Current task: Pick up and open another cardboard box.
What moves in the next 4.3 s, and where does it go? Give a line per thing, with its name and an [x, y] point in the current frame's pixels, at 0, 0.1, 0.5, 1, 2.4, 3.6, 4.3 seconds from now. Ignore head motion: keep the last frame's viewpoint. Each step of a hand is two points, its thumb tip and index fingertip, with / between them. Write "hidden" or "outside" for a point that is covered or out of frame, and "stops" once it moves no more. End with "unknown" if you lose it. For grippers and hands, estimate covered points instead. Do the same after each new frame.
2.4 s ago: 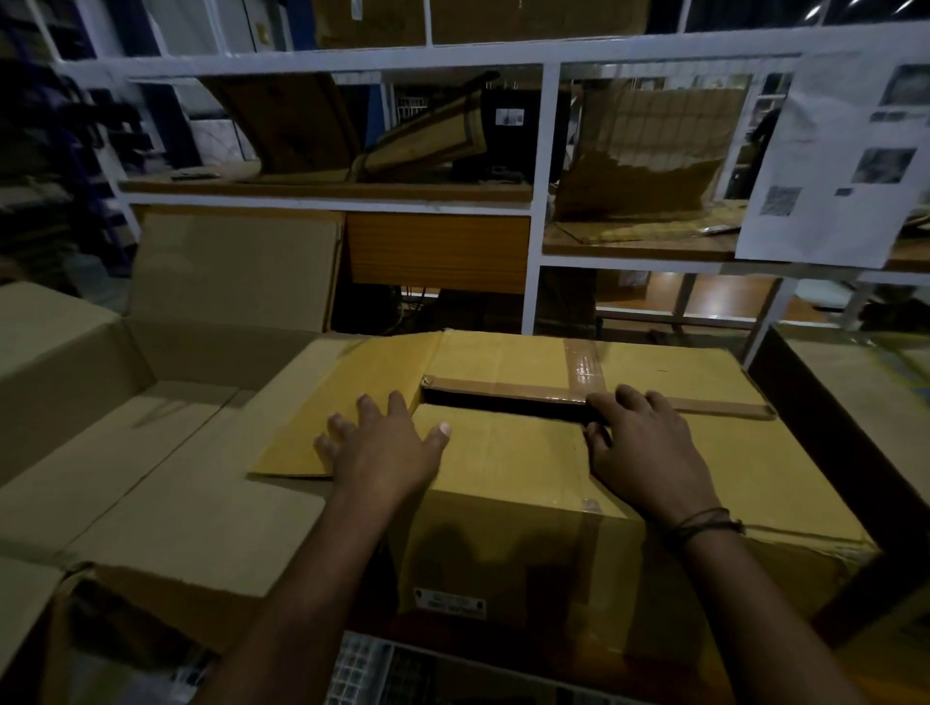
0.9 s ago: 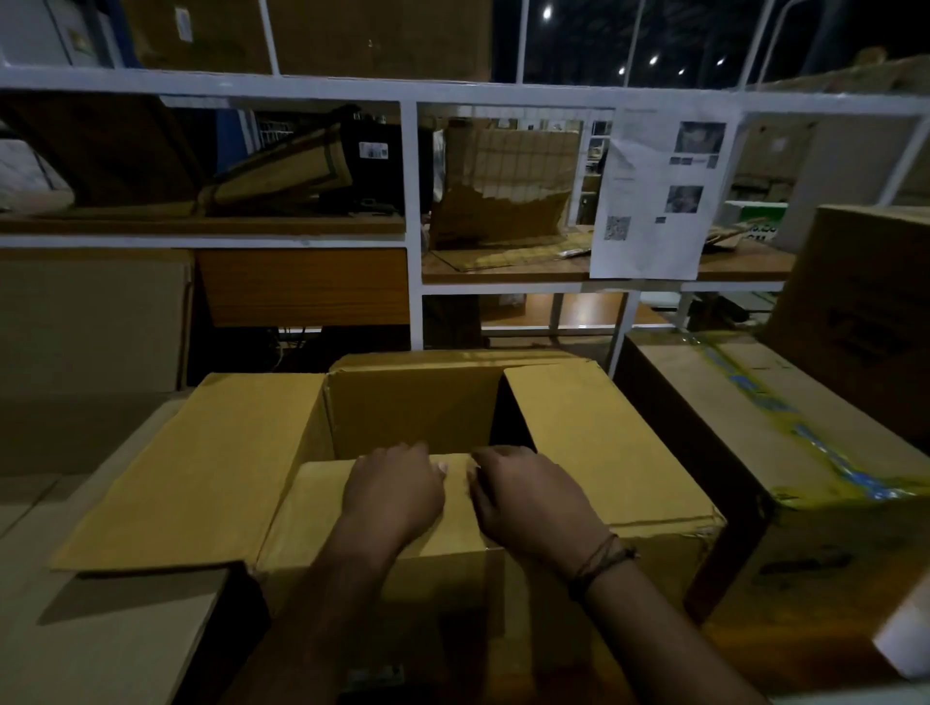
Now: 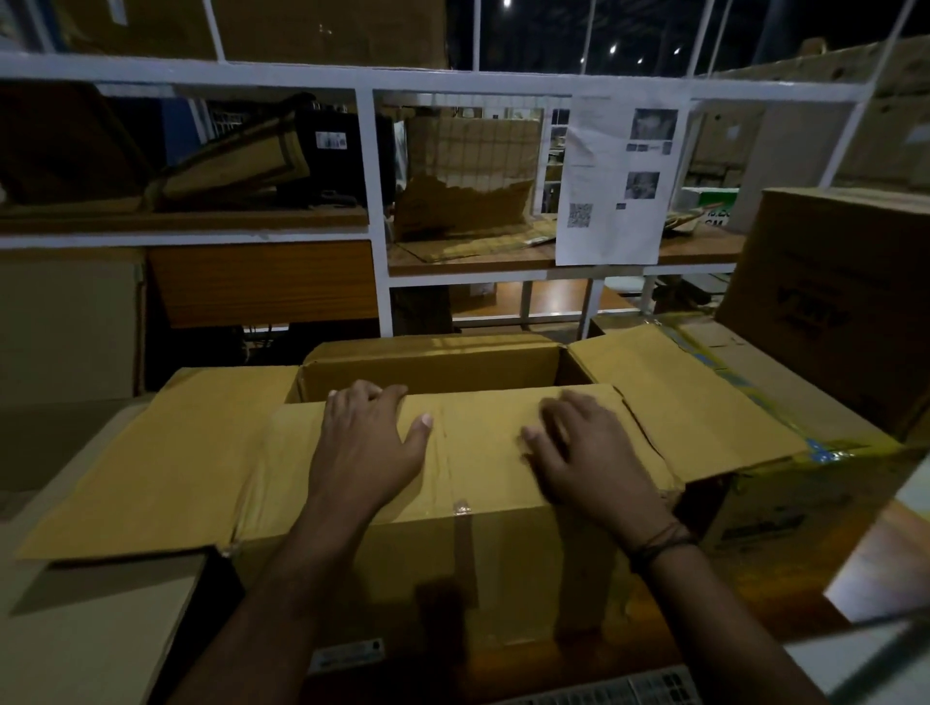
yellow-brown cardboard box: [453, 480] [445, 473] [445, 439] [438, 451] [447, 465] [449, 447] [457, 445]
left hand: [424, 414]/[401, 383] [419, 405]/[396, 377] [418, 357]/[392, 326] [439, 404]/[413, 444] [400, 480]/[378, 447] [366, 522]/[323, 463] [373, 508]/[311, 427]
right hand: [529, 429]/[544, 396] [497, 435]/[512, 397] [486, 387]/[506, 334] [516, 386]/[540, 417] [449, 587]/[476, 460] [518, 463]/[544, 417] [539, 478]/[568, 404]

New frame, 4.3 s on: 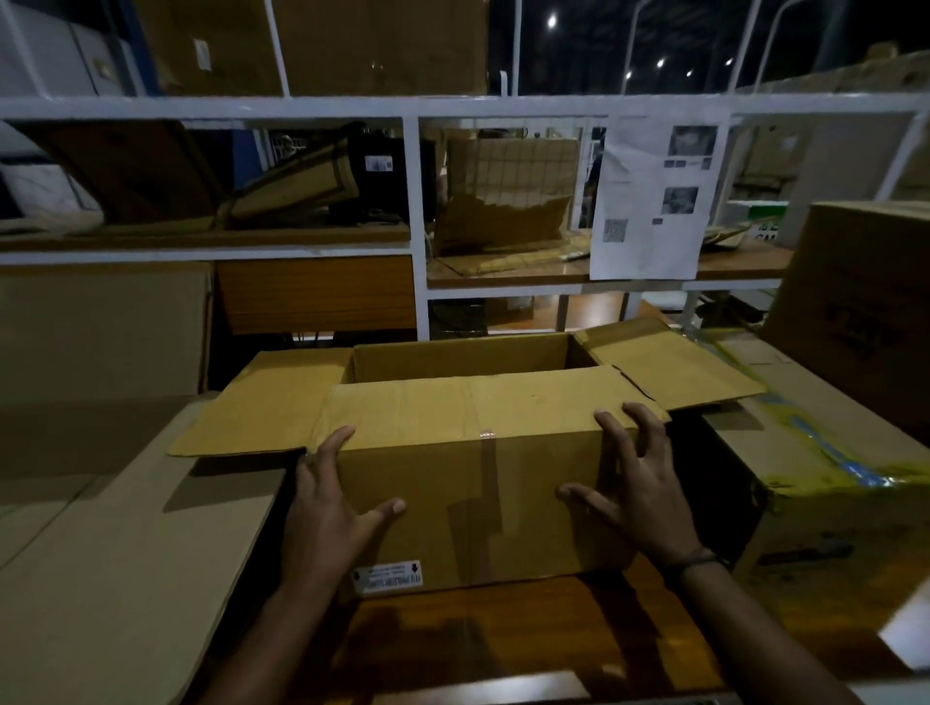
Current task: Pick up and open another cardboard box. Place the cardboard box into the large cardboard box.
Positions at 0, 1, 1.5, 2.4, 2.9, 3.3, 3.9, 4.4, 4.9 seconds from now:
yellow-brown cardboard box: [485, 451] [479, 300] [211, 286] outside outside outside outside outside outside
left hand: [404, 507]/[351, 426] [367, 317]/[293, 197] [68, 291]/outside outside outside outside outside outside outside
right hand: [565, 488]/[596, 416] [583, 318]/[637, 220] [345, 303]/[427, 177] outside outside outside outside outside outside

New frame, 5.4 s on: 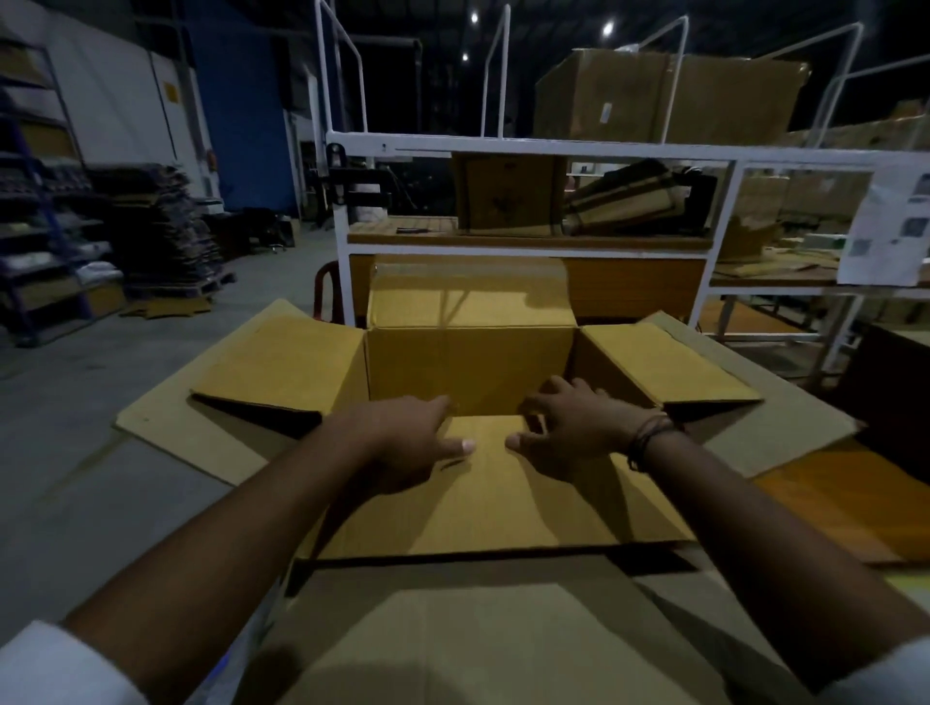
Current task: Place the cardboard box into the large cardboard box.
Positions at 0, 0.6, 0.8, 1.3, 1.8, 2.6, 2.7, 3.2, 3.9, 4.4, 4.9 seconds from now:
left hand: [472, 446]/[454, 409] [415, 390]/[383, 385] [415, 394]/[378, 383] [463, 397]/[421, 371] [463, 303]/[444, 285] [464, 335]/[449, 299] [461, 338]/[449, 300] [468, 352]/[453, 338] [459, 386]/[431, 372] [414, 385]/[355, 372] [464, 392]/[429, 371]
right hand: [508, 439]/[519, 414] [557, 387]/[583, 378] [569, 388]/[604, 381] [495, 391]/[521, 376] [494, 307]/[508, 294] [473, 326]/[489, 304] [476, 325]/[491, 303] [498, 329]/[513, 315] [510, 383]/[534, 379] [576, 373]/[626, 380] [515, 396]/[545, 377]

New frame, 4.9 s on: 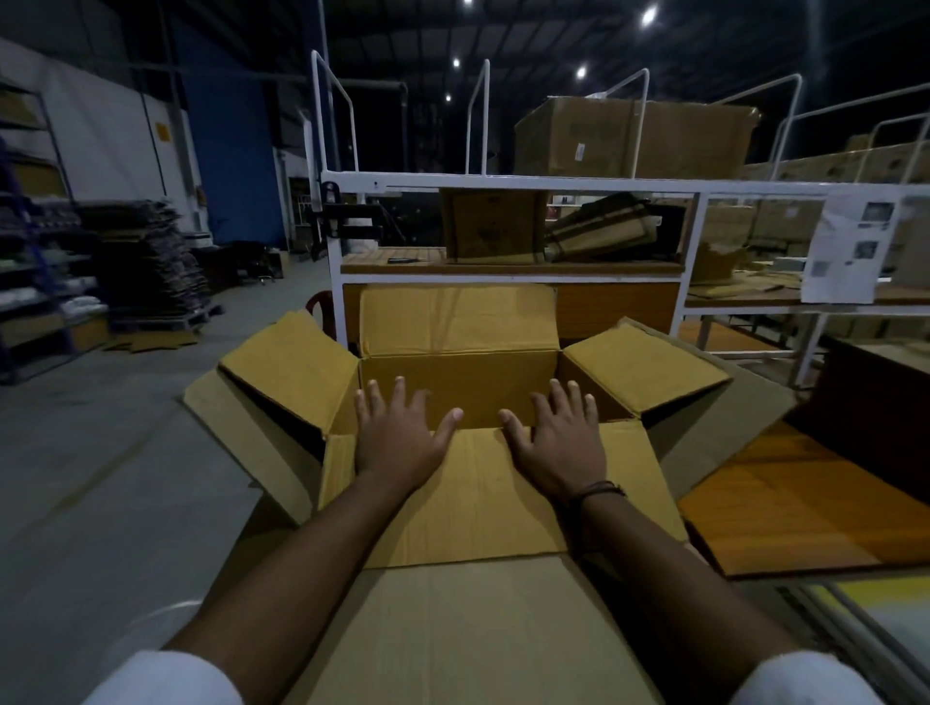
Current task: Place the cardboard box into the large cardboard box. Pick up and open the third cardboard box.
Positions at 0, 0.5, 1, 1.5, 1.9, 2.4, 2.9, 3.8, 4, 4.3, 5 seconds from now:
yellow-brown cardboard box: [471, 426] [673, 322] stops
small tan cardboard box with yellow tape: [872, 414] [872, 414] [872, 414] [872, 414] [872, 414] [872, 414] [872, 414] outside [896, 378] [849, 395] [822, 403]
left hand: [457, 409]/[423, 391] [485, 384]/[452, 360] [564, 353]/[530, 335] [766, 309]/[723, 287] [924, 318]/[883, 306] [911, 366]/[869, 355] [911, 364]/[885, 352] [822, 376]/[799, 363] [799, 381]/[768, 370] [794, 388]/[757, 377] [774, 449]/[725, 454]
right hand: [505, 412]/[533, 393] [541, 382]/[567, 370] [589, 353]/[608, 338] [751, 319]/[764, 306] [905, 347]/[921, 336] outside outside outside [929, 386]/[917, 385] [902, 389]/[885, 379] [885, 457]/[919, 418]

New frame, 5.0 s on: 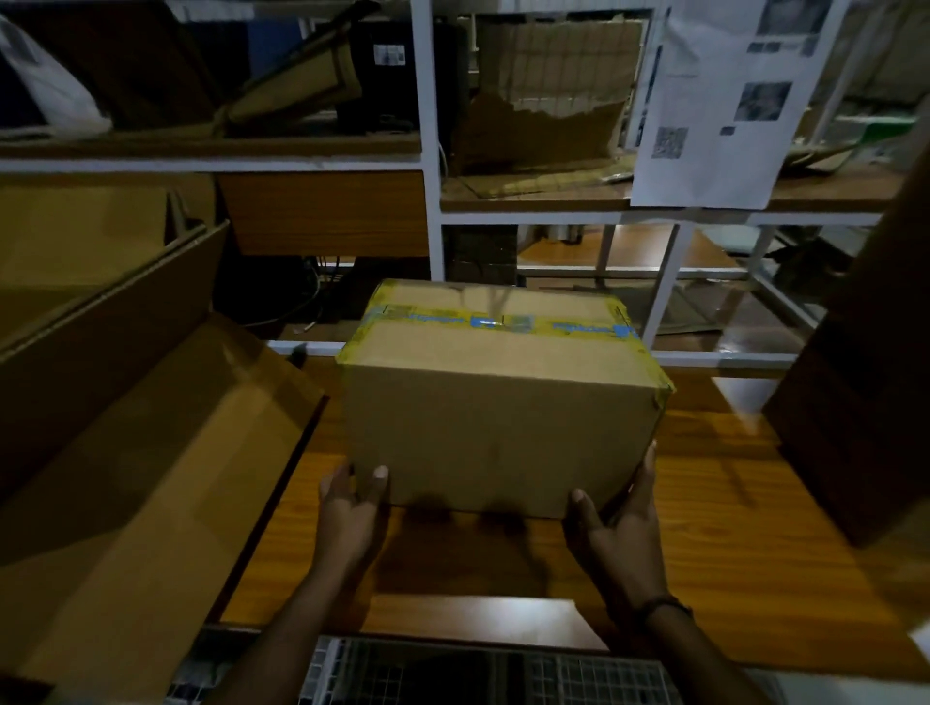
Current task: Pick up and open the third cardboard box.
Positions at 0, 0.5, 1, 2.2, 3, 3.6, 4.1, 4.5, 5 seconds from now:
small tan cardboard box with yellow tape: [497, 395] [484, 418] [492, 407] [503, 449] [499, 441] [500, 444] [478, 429] [494, 429] [496, 420]
left hand: [389, 461]/[362, 451] [333, 402]/[332, 395] [317, 412]/[347, 408] [388, 369]/[364, 328] [445, 356]/[426, 292] [471, 345]/[454, 306] [493, 396]/[495, 385] [504, 385]/[493, 378] [501, 360]/[491, 350]
right hand: [572, 491]/[654, 437] [590, 433]/[621, 393] [566, 457]/[652, 406] [545, 375]/[545, 355] [539, 386]/[541, 384] [535, 382]/[537, 386] [489, 424]/[501, 389] [642, 386]/[671, 380] [635, 356]/[652, 369]

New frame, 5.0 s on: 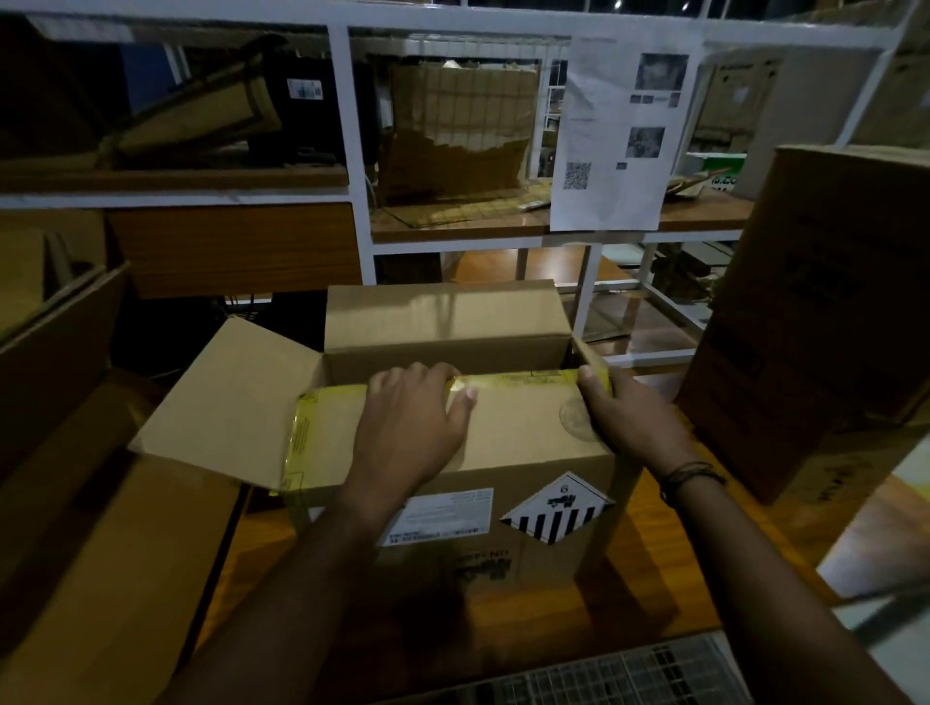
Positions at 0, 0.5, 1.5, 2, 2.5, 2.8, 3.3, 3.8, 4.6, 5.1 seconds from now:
small tan cardboard box with yellow tape: [458, 443] [446, 408] [441, 409] [441, 410] [450, 408] [445, 408] [438, 410] [440, 432] [437, 443] [425, 426]
left hand: [468, 384]/[452, 375] [462, 355]/[450, 376] [447, 472]/[408, 425] [417, 460]/[361, 436] [415, 465]/[362, 437] [415, 465]/[360, 426] [403, 462]/[320, 406] [386, 355]/[369, 310] [348, 347]/[330, 328] [331, 364]/[341, 351]
right hand: [584, 365]/[596, 376] [611, 323]/[592, 351] [476, 449]/[488, 415] [496, 445]/[520, 427] [540, 393]/[565, 438] [529, 405]/[560, 386] [518, 413]/[569, 400] [471, 359]/[483, 315] [512, 346]/[534, 325] [511, 362]/[532, 333]

